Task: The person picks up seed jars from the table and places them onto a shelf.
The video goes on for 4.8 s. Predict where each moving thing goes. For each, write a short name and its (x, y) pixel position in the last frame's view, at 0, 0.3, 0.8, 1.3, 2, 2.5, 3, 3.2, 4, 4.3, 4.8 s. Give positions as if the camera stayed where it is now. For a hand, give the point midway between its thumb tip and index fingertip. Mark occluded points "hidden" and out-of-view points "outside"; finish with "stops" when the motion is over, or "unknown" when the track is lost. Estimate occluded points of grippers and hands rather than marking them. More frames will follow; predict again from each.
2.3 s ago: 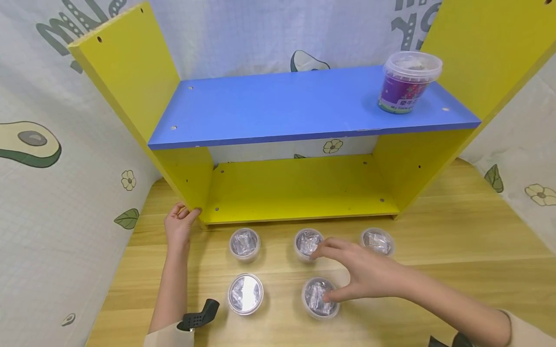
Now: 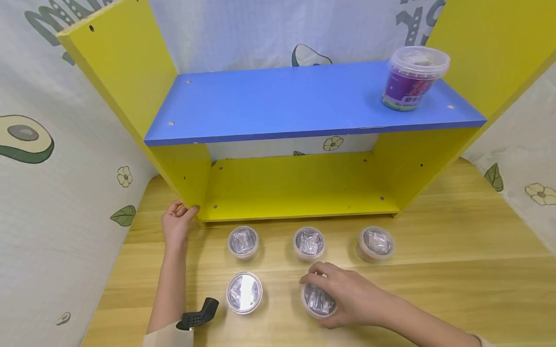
clear seed jar with purple label: (320, 299) (319, 299) (321, 294) (327, 276) (335, 264) (340, 251) (344, 248) (343, 246) (338, 229) (340, 218) (342, 210)
right hand: (321, 306) (322, 306) (323, 301) (328, 284) (336, 271) (341, 257) (343, 256) (342, 253) (339, 235) (340, 224) (342, 217)

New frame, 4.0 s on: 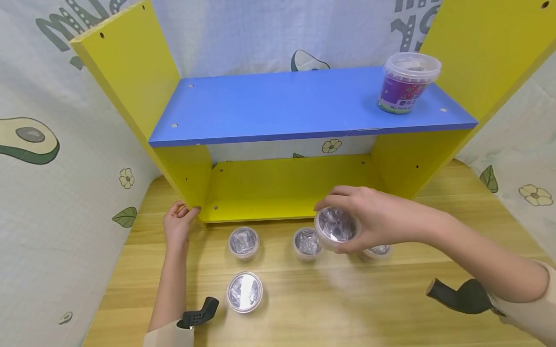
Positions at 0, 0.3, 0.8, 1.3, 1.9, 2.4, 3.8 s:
clear seed jar with purple label: (336, 227) (338, 217) (339, 209) (344, 197) (347, 192) (347, 179) (339, 148)
right hand: (337, 233) (338, 222) (340, 215) (342, 206) (345, 200) (347, 184) (341, 150)

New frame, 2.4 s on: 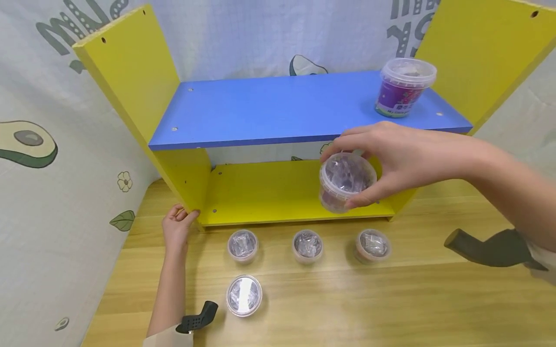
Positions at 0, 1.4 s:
clear seed jar with purple label: (347, 181) (338, 151)
right hand: (346, 186) (340, 153)

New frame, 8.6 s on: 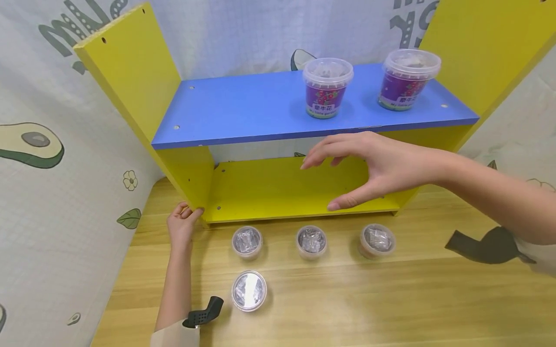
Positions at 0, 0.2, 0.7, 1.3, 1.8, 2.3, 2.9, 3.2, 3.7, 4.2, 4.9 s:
right hand: (330, 190) (329, 195) (321, 213) (311, 227) (303, 235) (288, 242) (269, 260) (261, 277) (252, 292) (255, 300) (252, 299)

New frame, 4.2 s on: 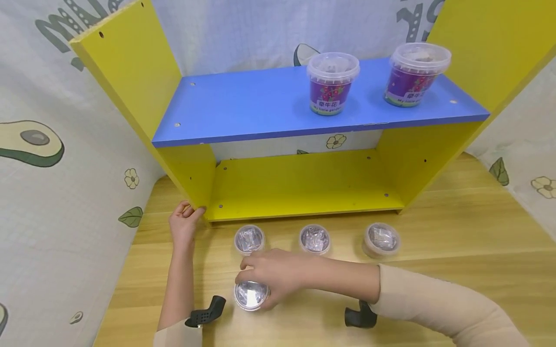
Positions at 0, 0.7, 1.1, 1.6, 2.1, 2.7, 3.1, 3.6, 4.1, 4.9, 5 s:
clear seed jar with purple label: (252, 290) (248, 293) (247, 294) (246, 294) (246, 294) (247, 293) (255, 282) (262, 276) (272, 259) (278, 249) (279, 246)
right hand: (258, 300) (254, 299) (250, 303) (249, 303) (249, 302) (251, 302) (258, 291) (265, 283) (273, 267) (279, 256) (280, 255)

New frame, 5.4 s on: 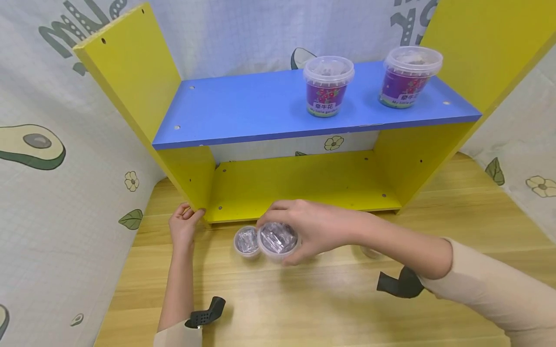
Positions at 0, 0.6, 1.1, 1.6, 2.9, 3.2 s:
clear seed jar with purple label: (279, 240) (279, 220) (278, 209) (279, 194) (270, 133) (257, 125)
right hand: (280, 247) (280, 228) (279, 215) (280, 201) (271, 132) (258, 123)

